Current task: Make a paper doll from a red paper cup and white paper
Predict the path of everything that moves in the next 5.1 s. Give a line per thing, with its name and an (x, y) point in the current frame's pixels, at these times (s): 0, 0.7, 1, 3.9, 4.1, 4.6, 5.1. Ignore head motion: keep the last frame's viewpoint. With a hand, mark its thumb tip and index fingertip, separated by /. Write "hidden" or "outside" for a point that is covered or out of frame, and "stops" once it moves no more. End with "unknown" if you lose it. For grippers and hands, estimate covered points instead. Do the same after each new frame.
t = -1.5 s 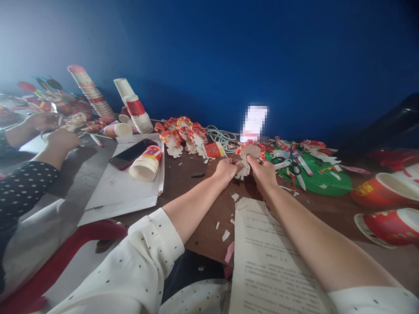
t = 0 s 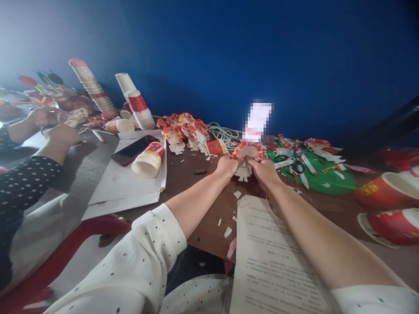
white glue tube: (284, 163) (284, 163) (284, 163) (284, 159) (278, 156) (280, 153) (277, 152)
right hand: (245, 157)/(246, 162) (246, 157)/(246, 162) (245, 157)/(246, 162) (282, 160)/(286, 158) (279, 158)/(280, 157) (287, 155)/(280, 150) (285, 147)/(281, 147)

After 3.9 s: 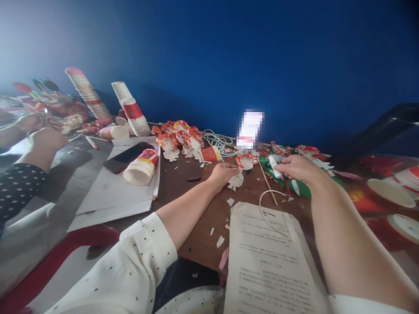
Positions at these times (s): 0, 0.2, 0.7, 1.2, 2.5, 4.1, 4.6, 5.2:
white glue tube: (275, 166) (269, 163) (269, 161) (266, 160) (251, 158) stops
right hand: (273, 167)/(277, 165) (270, 165)/(271, 164) (276, 163)/(270, 157) (275, 155)/(271, 155) (257, 151)/(255, 151) stops

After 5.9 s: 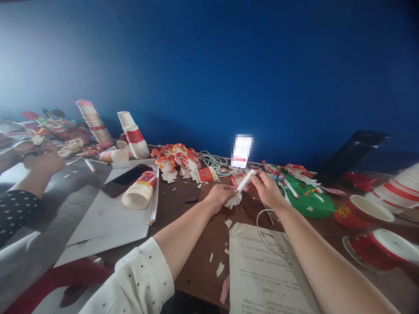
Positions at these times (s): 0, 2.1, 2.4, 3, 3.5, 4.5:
white glue tube: (246, 181) (246, 181) (252, 178) (251, 177) (260, 177) hidden
right hand: (250, 174)/(248, 175) (248, 174)/(246, 176) (255, 171)/(252, 173) (254, 171)/(251, 174) (264, 168)/(263, 172) (254, 180)/(258, 175)

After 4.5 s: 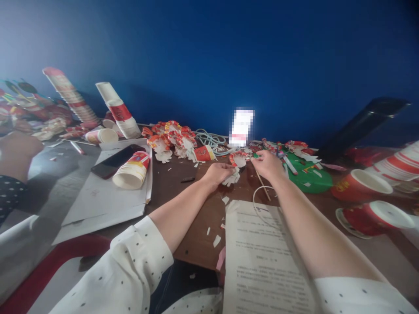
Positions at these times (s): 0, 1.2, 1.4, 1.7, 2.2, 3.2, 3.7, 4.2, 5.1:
red-fringed paper doll head: (240, 160) (239, 151) (238, 152) (237, 153) (242, 153) (240, 154) (239, 153) (236, 148) (230, 153)
left hand: (236, 170)/(235, 170) (234, 164)/(232, 165) (233, 164)/(232, 166) (233, 164)/(232, 165) (233, 165)/(232, 165) (232, 161)/(234, 160) (231, 163)/(231, 164) (232, 159)/(234, 158) (228, 163)/(227, 165)
right hand: (253, 158)/(258, 153) (238, 155)/(242, 155) (237, 157)/(240, 157) (236, 157)/(239, 157) (240, 157)/(243, 155) (238, 160)/(243, 157) (235, 158)/(237, 155) unknown

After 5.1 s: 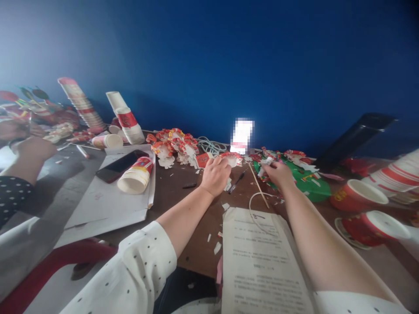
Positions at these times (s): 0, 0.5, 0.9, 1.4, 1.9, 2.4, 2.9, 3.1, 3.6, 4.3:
red-fringed paper doll head: (231, 160) (230, 164) (231, 165) (230, 167) (230, 172) (236, 176) stops
black and white pen: (236, 182) (236, 182) (236, 182) (238, 186) (253, 156) (266, 158) (257, 163) (254, 162) (255, 160) (246, 161)
left hand: (229, 170)/(228, 172) (226, 172)/(227, 173) (227, 173)/(227, 175) (226, 173)/(226, 176) (228, 179)/(228, 182) (234, 190)/(233, 191) (231, 187)/(232, 188) stops

